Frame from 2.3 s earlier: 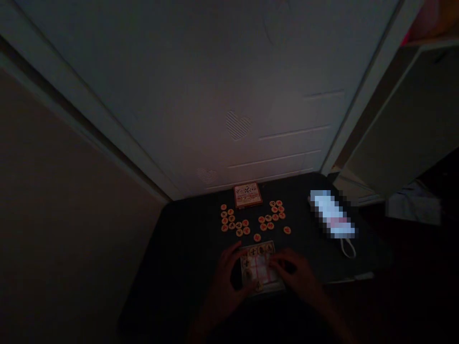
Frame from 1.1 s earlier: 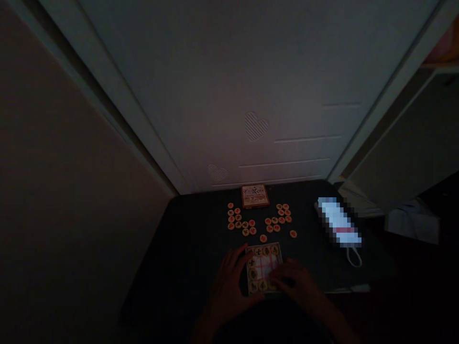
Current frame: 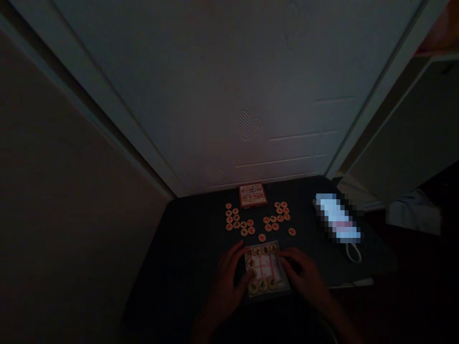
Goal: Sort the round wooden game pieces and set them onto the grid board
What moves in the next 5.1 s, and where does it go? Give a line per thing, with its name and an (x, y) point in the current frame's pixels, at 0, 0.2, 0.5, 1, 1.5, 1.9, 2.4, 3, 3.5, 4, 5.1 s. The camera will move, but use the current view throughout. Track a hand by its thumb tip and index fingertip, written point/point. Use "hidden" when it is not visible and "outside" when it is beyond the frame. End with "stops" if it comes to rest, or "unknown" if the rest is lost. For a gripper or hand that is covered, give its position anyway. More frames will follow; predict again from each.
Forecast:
round wooden game piece: (229, 213) (229, 213) (229, 213) (230, 213) (221, 218) (220, 225) (228, 239) (277, 258) (282, 259) (281, 258) (275, 260)
left hand: (248, 271)/(247, 250) (240, 257)/(241, 243) (236, 237)/(237, 227) (231, 223)/(233, 215) (221, 225)/(224, 220) (221, 229)/(220, 224) (229, 243)/(229, 238) (278, 261)/(279, 257) (280, 264)/(287, 256) (281, 264)/(283, 258) (274, 267)/(279, 256)
right hand: (282, 261)/(276, 258) (284, 256)/(278, 255) (286, 254)/(280, 255) (287, 253)/(281, 254) (286, 252)/(281, 254) (286, 254)/(280, 254) (285, 254)/(280, 255) (283, 262)/(280, 257) (282, 262)/(280, 259) (284, 259)/(280, 254) (286, 255)/(280, 253)

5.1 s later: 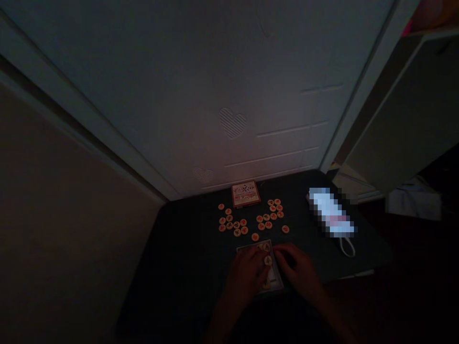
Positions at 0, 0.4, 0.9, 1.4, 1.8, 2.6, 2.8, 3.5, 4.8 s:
round wooden game piece: (229, 218) (229, 218) (229, 218) (229, 218) (229, 218) (229, 218) (229, 218) (231, 217) (245, 226)
left hand: (267, 267)/(272, 255) (267, 264)/(269, 255) (266, 263)/(270, 257) (246, 257)/(249, 251) (239, 258)/(239, 247) (228, 247)/(232, 239) (224, 226)/(225, 220) (233, 217)/(231, 218) (250, 229)/(248, 222)

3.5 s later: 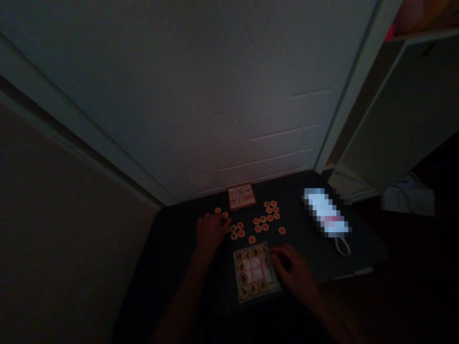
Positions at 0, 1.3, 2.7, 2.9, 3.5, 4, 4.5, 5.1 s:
round wooden game piece: (227, 221) (242, 229) (270, 255) (272, 258) (271, 258) (265, 262) (268, 271) (267, 271)
left hand: (229, 220)/(228, 222) (246, 232)/(244, 225) (269, 262)/(270, 255) (271, 261)/(272, 257) (273, 265)/(274, 257) (266, 270)/(267, 261) (268, 279)/(269, 271) (267, 274)/(267, 267)

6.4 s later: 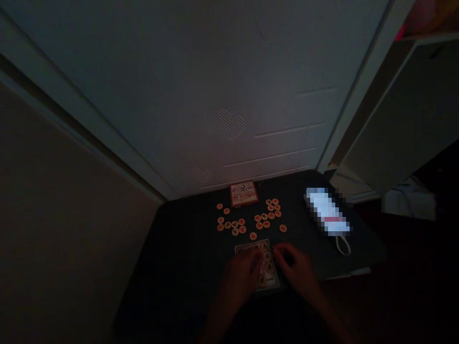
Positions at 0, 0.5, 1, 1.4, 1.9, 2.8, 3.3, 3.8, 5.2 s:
round wooden game piece: (235, 231) (235, 231) (235, 231) (236, 231) (232, 239) (267, 254) (271, 255) (269, 256) (270, 276)
left hand: (260, 260)/(264, 259) (245, 252)/(248, 252) (226, 231)/(228, 226) (231, 237)/(237, 234) (231, 243)/(232, 239) (268, 263)/(270, 253) (273, 263)/(275, 254) (271, 258)/(272, 257) (269, 278)/(273, 277)

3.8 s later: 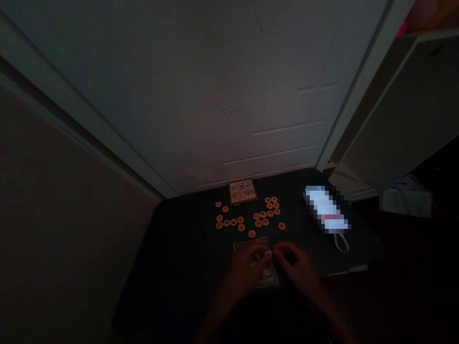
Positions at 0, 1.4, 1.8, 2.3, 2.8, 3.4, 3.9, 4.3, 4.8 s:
round wooden game piece: (268, 254) (269, 274) stops
left hand: (270, 256)/(270, 254) (268, 275)/(271, 274) (267, 275)/(270, 276) (269, 278)/(272, 276) (265, 273)/(269, 273) (260, 266)/(265, 265) (260, 267)/(266, 263) (261, 266)/(267, 263) (260, 268)/(268, 260)

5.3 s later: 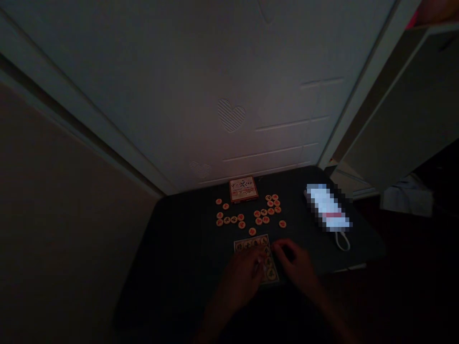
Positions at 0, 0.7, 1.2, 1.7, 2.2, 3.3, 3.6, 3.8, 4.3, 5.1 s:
left hand: (261, 265)/(269, 253) (254, 273)/(263, 273) (251, 294)/(259, 274) (239, 261)/(242, 250) (235, 252)/(235, 242) (238, 253)/(235, 237) (229, 251)/(233, 242) (230, 251)/(235, 245) (233, 251)/(236, 247) (233, 253)/(236, 255)
right hand: (276, 247)/(272, 248) (276, 248)/(272, 248) (276, 248)/(272, 248) (275, 248)/(272, 247) (274, 247)/(272, 249) (273, 248)/(273, 249) (274, 249)/(273, 249) (273, 249)/(272, 249) (271, 248)/(269, 249) (267, 224)/(265, 223)

